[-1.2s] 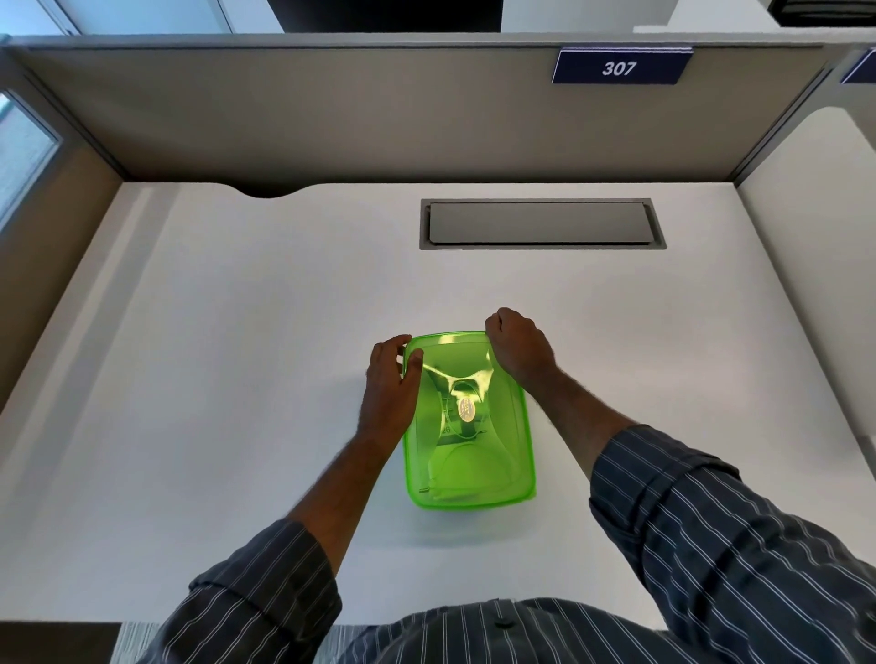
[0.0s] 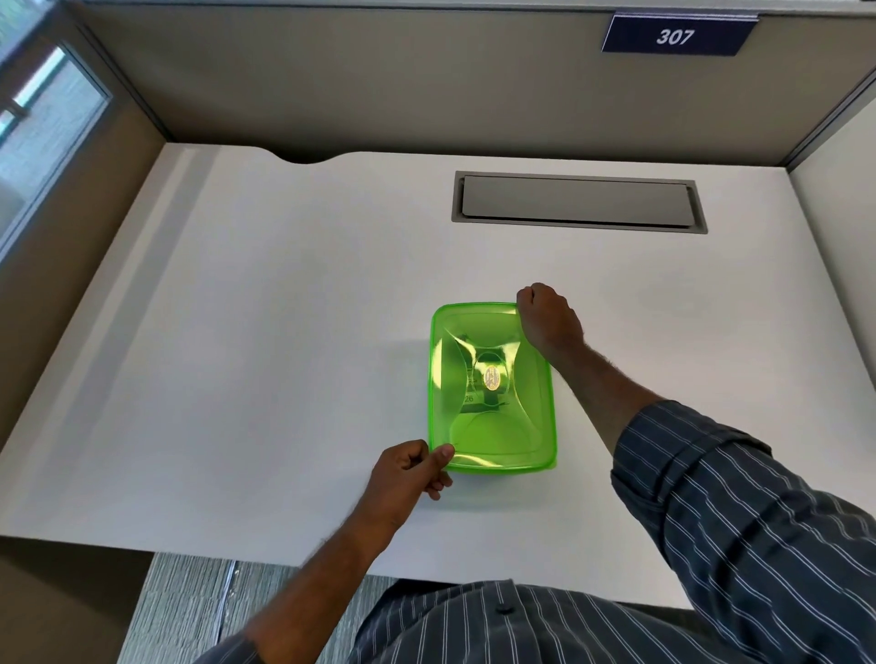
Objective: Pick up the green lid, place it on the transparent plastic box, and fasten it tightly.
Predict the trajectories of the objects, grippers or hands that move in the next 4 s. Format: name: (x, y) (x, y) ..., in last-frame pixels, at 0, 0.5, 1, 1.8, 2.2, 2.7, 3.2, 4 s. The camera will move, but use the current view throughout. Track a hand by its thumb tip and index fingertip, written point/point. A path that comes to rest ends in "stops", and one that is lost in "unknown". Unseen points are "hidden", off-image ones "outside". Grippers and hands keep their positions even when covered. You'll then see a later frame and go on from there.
left hand: (452, 451)/(439, 475) (450, 445)/(431, 479) (435, 330)/(432, 320) (437, 313)/(440, 313) (440, 312)/(446, 308) (464, 307)/(457, 313) (429, 332)/(421, 343) (419, 405)/(411, 415)
right hand: (527, 292)/(526, 310) (526, 288)/(528, 314) (532, 352)/(548, 382) (535, 451)/(557, 477) (538, 451)/(558, 478) (546, 446)/(560, 474) (576, 408)/(586, 421) (577, 380)/(578, 375)

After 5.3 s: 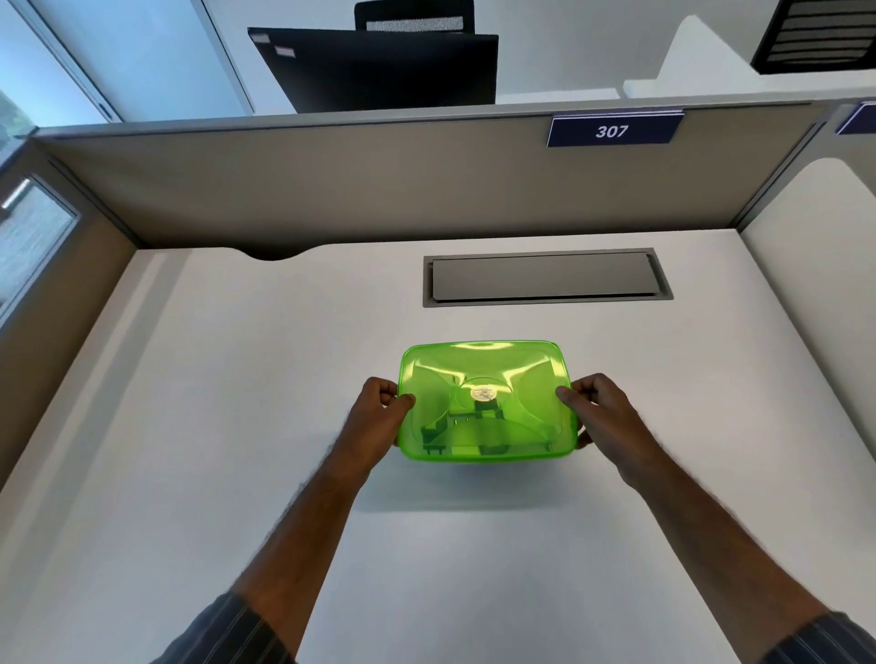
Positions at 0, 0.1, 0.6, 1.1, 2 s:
transparent plastic box with green lid: (486, 403) (485, 390) (476, 334) (478, 320) (477, 315)
left hand: (407, 397)/(399, 394) (407, 381)/(399, 379) (408, 329)/(401, 327) (412, 315)/(407, 314) (409, 327)/(404, 318)
right hand: (560, 390)/(569, 397) (556, 375)/(564, 383) (538, 323)/(547, 332) (538, 311)/(545, 315) (550, 323)/(548, 334)

